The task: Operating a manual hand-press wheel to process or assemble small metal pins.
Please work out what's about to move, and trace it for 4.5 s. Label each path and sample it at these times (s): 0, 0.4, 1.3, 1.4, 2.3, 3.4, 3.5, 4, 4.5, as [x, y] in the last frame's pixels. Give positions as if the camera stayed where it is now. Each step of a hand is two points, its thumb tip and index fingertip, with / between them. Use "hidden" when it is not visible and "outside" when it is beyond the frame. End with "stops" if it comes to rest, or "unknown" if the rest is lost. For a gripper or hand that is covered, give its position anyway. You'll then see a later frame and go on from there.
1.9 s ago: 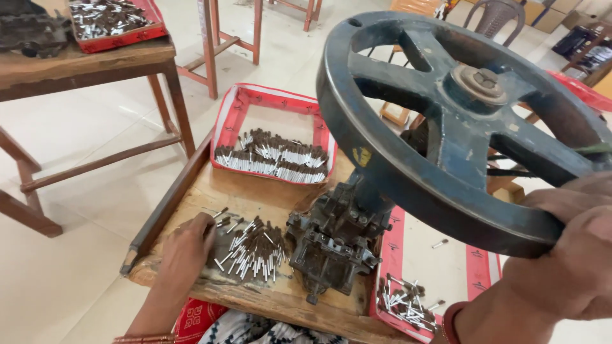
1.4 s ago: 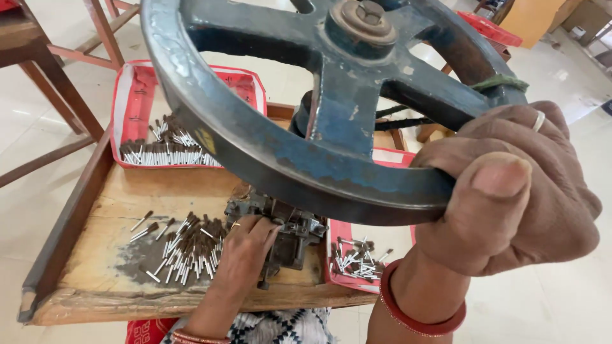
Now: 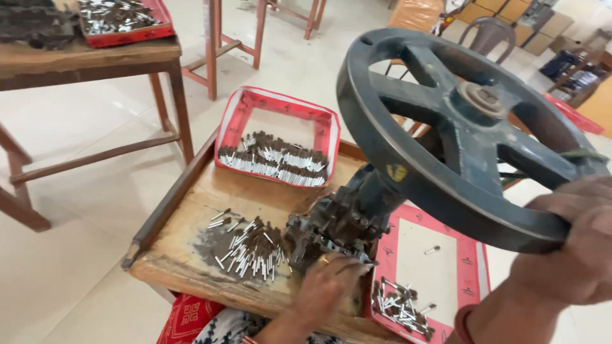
blue metal press wheel: [481, 101] [478, 68] [517, 74] [516, 76] [492, 74] [492, 75] [497, 76] [497, 77] [508, 80]
left hand: [357, 281]/[369, 266] [228, 204]/[222, 206] [336, 234]/[331, 224] [337, 243]/[329, 223] [325, 242]/[332, 230] [320, 235]/[317, 228] [332, 234]/[326, 229] [330, 265]/[331, 229] [333, 248]/[336, 230]
right hand: [503, 157]/[480, 183] [603, 183]/[517, 187] outside/[533, 181] outside/[532, 183] [570, 175]/[500, 183] outside/[531, 183] [611, 184]/[530, 183] outside/[528, 187] [504, 171]/[471, 179]

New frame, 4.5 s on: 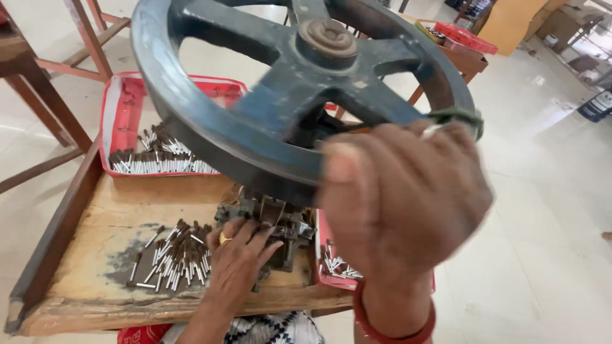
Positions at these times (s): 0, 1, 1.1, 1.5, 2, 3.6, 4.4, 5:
blue metal press wheel: [328, 39] [326, 39] [327, 40] [333, 38] [319, 41] [330, 40] [306, 48] [311, 42]
small metal pin: hidden [250, 234] [261, 231] [274, 226] hidden hidden hidden hidden
left hand: [272, 248]/[271, 229] [244, 243]/[243, 235] [257, 239]/[255, 232] [276, 259]/[266, 225] [260, 254]/[260, 227] [265, 238]/[262, 227] [274, 258]/[265, 231] [267, 261]/[259, 259]
right hand: [345, 149]/[337, 159] [454, 139]/[400, 150] [451, 141]/[400, 153] [454, 131]/[393, 152] [268, 91]/[297, 142] [444, 134]/[394, 151] [219, 92]/[259, 149] [443, 147]/[397, 154]

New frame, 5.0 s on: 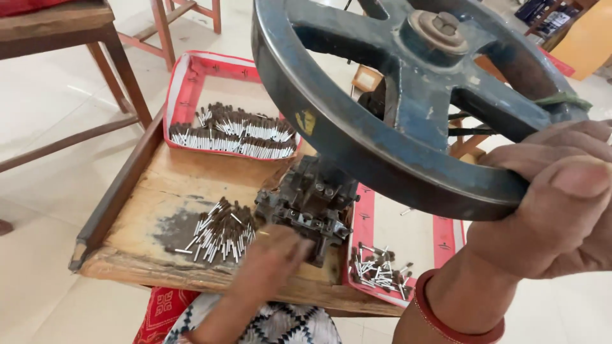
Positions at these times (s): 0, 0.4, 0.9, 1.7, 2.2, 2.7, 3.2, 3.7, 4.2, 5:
blue metal press wheel: [437, 34] [449, 27] [479, 32] [479, 31] [470, 35] [440, 43] [488, 41] [489, 33] [480, 36] [462, 28]
small metal pin: hidden hidden hidden hidden hidden hidden hidden hidden [316, 215] [350, 229]
left hand: [310, 248]/[301, 245] [195, 216]/[191, 214] [313, 226]/[310, 220] [313, 256]/[315, 216] [319, 235]/[313, 215] [348, 265]/[345, 245] [209, 213]/[201, 207] [322, 235]/[307, 215] [312, 255]/[313, 218] [330, 247]/[346, 228]
right hand: [580, 163]/[501, 165] [588, 163]/[504, 172] [610, 149]/[502, 160] outside/[512, 160] [442, 137]/[416, 152] [557, 157]/[513, 166] [599, 170]/[512, 167] [610, 157]/[507, 157] outside/[504, 164] outside/[510, 162]

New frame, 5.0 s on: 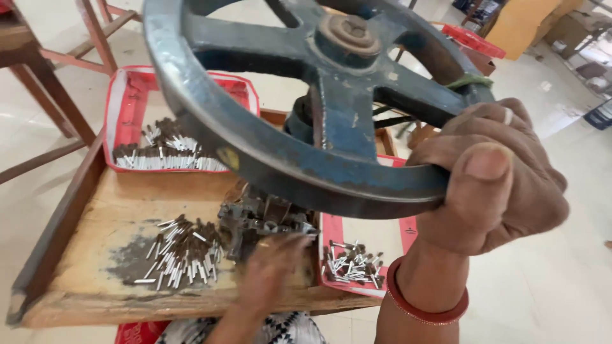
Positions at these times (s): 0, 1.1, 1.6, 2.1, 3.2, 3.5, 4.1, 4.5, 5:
blue metal press wheel: [348, 37] [346, 43] [368, 41] [379, 45] [384, 55] [343, 51] [356, 48] [371, 46] [374, 46]
left hand: [294, 257]/[306, 235] [145, 258]/[141, 258] [261, 247]/[258, 238] [285, 251]/[270, 224] [268, 258]/[273, 241] [271, 250]/[272, 234] [176, 231]/[172, 230] [232, 241]/[231, 231] [283, 256]/[269, 225]
right hand: [492, 142]/[422, 158] [442, 167]/[427, 161] [498, 151]/[425, 161] [493, 149]/[423, 153] [307, 130]/[322, 168] [367, 145]/[357, 166] [490, 157]/[423, 168] [498, 153]/[420, 166] [490, 151]/[422, 155]

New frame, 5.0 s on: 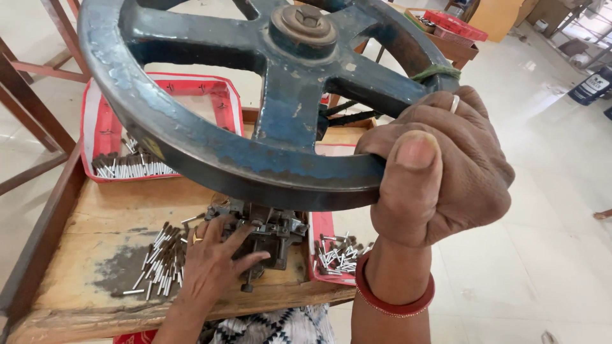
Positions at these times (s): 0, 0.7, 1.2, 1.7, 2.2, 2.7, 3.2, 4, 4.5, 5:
blue metal press wheel: [303, 28] [271, 35] [291, 34] [288, 36] [292, 32] [296, 27] [269, 37] [275, 28] [286, 31] [291, 30]
small metal pin: [193, 219] [193, 219] [193, 219] [185, 214] [219, 221] [255, 228] hidden hidden hidden hidden
small metal pin: hidden hidden hidden hidden hidden hidden hidden [149, 234] [248, 234] hidden
left hand: [264, 254]/[248, 223] [250, 252]/[254, 231] [292, 255]/[283, 250] [175, 227]/[170, 224] [256, 239]/[252, 232] [259, 268]/[251, 232] [257, 249]/[254, 230] [135, 244]/[133, 244] [246, 245]/[243, 237] [261, 263]/[250, 229]
right hand: [422, 132]/[373, 142] [219, 78]/[267, 142] [431, 142]/[372, 157] [426, 142]/[370, 160] [422, 137]/[367, 154] [432, 134]/[373, 150] [321, 148]/[308, 155] [414, 138]/[370, 150] [407, 135]/[359, 147] [409, 132]/[361, 149]

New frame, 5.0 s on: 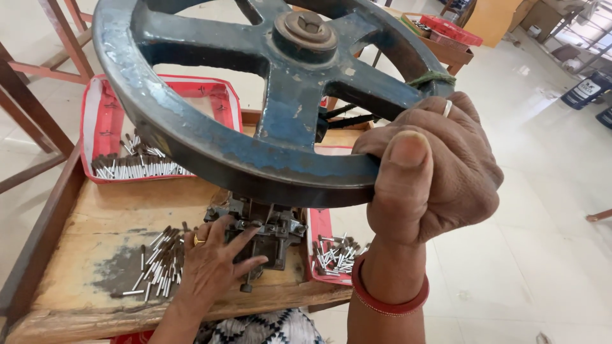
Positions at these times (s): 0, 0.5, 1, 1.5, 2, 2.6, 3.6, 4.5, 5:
blue metal press wheel: [305, 32] [321, 44] [298, 33] [297, 36] [303, 36] [310, 35] [301, 37] [299, 32] [309, 35]
small metal pin: hidden hidden hidden [139, 251] [253, 233] [261, 227] [267, 233] hidden hidden
left hand: [263, 262]/[252, 229] [252, 256]/[260, 232] [292, 260]/[298, 241] [120, 265]/[120, 269] [254, 243]/[250, 236] [262, 263]/[256, 230] [249, 251]/[265, 232] [208, 248]/[205, 236] [263, 242]/[249, 226]
right hand: [420, 131]/[369, 148] [184, 72]/[227, 160] [430, 140]/[380, 157] [422, 138]/[375, 151] [425, 134]/[372, 157] [422, 135]/[371, 149] [425, 131]/[376, 159] [422, 139]/[373, 154] [420, 135]/[372, 149]

